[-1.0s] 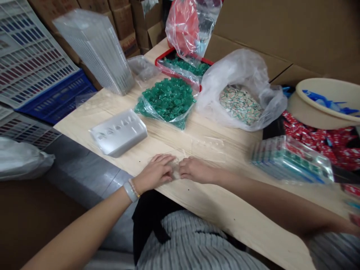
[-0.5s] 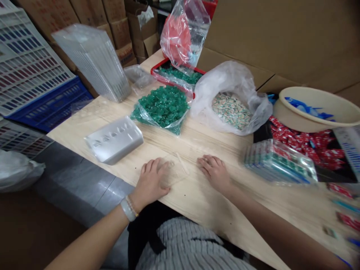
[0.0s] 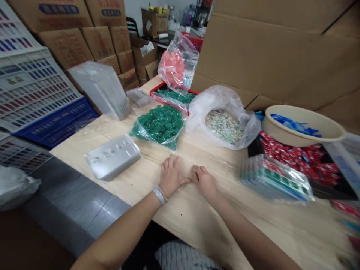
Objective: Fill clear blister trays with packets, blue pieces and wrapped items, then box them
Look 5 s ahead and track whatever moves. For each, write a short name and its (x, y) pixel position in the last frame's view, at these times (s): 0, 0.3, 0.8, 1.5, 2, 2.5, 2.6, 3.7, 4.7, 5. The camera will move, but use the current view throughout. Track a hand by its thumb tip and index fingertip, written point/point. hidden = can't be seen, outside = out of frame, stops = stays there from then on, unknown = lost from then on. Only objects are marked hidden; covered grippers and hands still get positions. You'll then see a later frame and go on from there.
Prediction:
clear blister tray: (202, 169) (187, 160) stops
clear blister tray: hidden hidden hidden (110, 150) (146, 203) (148, 167) stops
clear blister tray: hidden hidden hidden hidden hidden (114, 152) (116, 149) (207, 204) hidden hidden
left hand: (190, 182)/(180, 157) (123, 169)/(120, 141) unknown
right hand: (198, 173)/(196, 171) (158, 164)/(155, 154) (128, 161)/(119, 152) (125, 164)/(125, 163) (155, 207)/(149, 206) (123, 157)/(124, 156) (125, 157)/(126, 157) (199, 206)/(198, 194) (172, 108)/(170, 108) (163, 104)/(162, 105)

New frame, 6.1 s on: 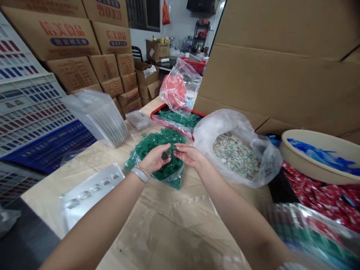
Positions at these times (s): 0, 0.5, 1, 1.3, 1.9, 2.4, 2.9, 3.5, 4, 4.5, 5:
green wrapped item: hidden (207, 167) (204, 193) (205, 194) (208, 197) stops
green wrapped item: hidden hidden hidden hidden (203, 217) (199, 198) stops
green wrapped item: hidden hidden hidden hidden hidden hidden hidden (199, 222) (198, 221) (193, 201) (194, 203)
handful of green wrapped items: (165, 155) (161, 164) (191, 208) (196, 205) (201, 227) (188, 211) (189, 214) (188, 222) (187, 224) (180, 208) hidden
left hand: (169, 144)/(169, 147) (164, 160)/(165, 160) (195, 203)/(197, 199) (200, 203)/(202, 201) (203, 213)/(205, 227) (193, 213)/(194, 204) (195, 215)/(194, 202) (197, 220)/(200, 218) (197, 221)/(199, 217) (183, 213)/(186, 201) (190, 211)/(189, 205)
right hand: (176, 149)/(176, 144) (208, 171)/(207, 166) (207, 197)/(202, 196) (204, 203)/(199, 198) (207, 223)/(201, 210) (201, 199)/(199, 199) (198, 215)/(199, 215) (203, 219)/(203, 223) (202, 226)/(200, 218) (199, 203)/(193, 203) (198, 210)/(190, 204)

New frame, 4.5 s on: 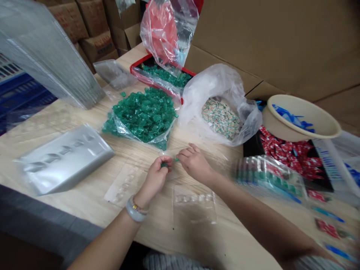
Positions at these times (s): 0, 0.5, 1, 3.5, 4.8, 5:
green wrapped item: hidden hidden (176, 172) (171, 167) stops
left hand: (168, 168)/(171, 159) (175, 166)/(173, 161) (178, 170)/(178, 166) (152, 89)/(152, 87) (166, 168)/(165, 164) (165, 172)/(166, 166)
right hand: (183, 160)/(178, 160) (182, 164)/(174, 160) (179, 173)/(173, 170) (161, 93)/(157, 91) (169, 167)/(166, 162) (169, 175)/(167, 169)

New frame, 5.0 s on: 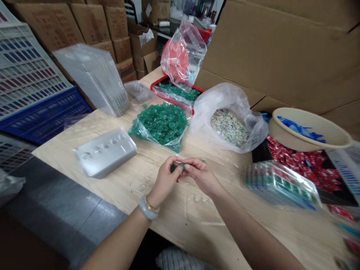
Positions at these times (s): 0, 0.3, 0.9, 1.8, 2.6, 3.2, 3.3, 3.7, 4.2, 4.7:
clear blister tray: (143, 184) (143, 184) (143, 184) (150, 181) (152, 180) (148, 177) stops
green wrapped item: (182, 167) (179, 174) (175, 166) hidden hidden hidden (177, 170) stops
green wrapped item: hidden hidden (161, 173) (152, 162) stops
left hand: (181, 166)/(182, 162) (172, 174)/(175, 169) (162, 176)/(165, 167) (149, 176)/(149, 167) (149, 177)/(149, 168) (145, 174)/(147, 163) (141, 155)/(144, 143) (159, 105)/(159, 103) (159, 100)/(159, 98) (143, 120)/(149, 120)
right hand: (186, 167)/(184, 164) (183, 172)/(183, 170) (174, 168)/(175, 168) (154, 161)/(149, 160) (154, 164)/(151, 156) (158, 156)/(156, 153) (163, 136)/(164, 140) (160, 105)/(156, 104) (174, 110)/(173, 106) (158, 158)/(154, 156)

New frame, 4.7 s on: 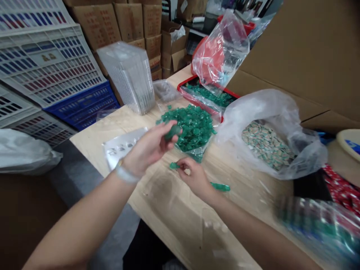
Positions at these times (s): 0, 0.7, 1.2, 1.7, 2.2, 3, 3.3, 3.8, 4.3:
green wrapped item: (177, 167) (168, 172) (171, 172) stops
green wrapped item: hidden hidden (165, 192) (165, 180) stops
green wrapped item: hidden hidden hidden hidden (154, 187) (167, 205) (166, 216) (162, 203) (160, 188)
handful of green wrapped items: (173, 132) (154, 186) (156, 192) (148, 190) hidden hidden hidden hidden hidden
left hand: (172, 126)/(177, 126) (159, 185)/(158, 180) (165, 193)/(164, 190) (155, 190)/(156, 187) (154, 194)/(159, 189) (163, 210)/(169, 209) (165, 225)/(167, 223) (160, 200)/(157, 208) (139, 184)/(146, 185)
right hand: (179, 167)/(176, 164) (169, 177)/(164, 169) (169, 196)/(161, 190) (166, 184)/(164, 181) (168, 189)/(166, 182) (166, 212)/(167, 212) (166, 214)/(169, 214) (163, 210)/(159, 201) (163, 194)/(159, 186)

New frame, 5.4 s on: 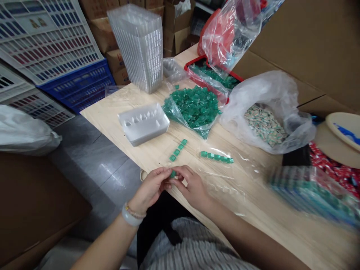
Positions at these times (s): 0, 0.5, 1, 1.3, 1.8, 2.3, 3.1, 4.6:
green wrapped item: (173, 174) (175, 175) (166, 162) (166, 159) stops
green wrapped item: hidden hidden hidden hidden hidden hidden (261, 194) (268, 194)
handful of green wrapped items: hidden hidden hidden hidden hidden hidden (245, 188) (241, 163)
left hand: (174, 170)/(174, 175) (171, 170)/(171, 172) (160, 165)/(166, 160) (159, 157)/(162, 151) (200, 84)/(200, 85) (206, 78)/(204, 80) (245, 186)/(249, 181) (247, 164)/(243, 164)
right hand: (174, 179)/(171, 172) (173, 176)/(169, 172) (168, 164)/(165, 161) (179, 156)/(174, 154) (208, 88)/(202, 84) (234, 97)/(233, 92) (257, 197)/(248, 192) (254, 155)/(247, 154)

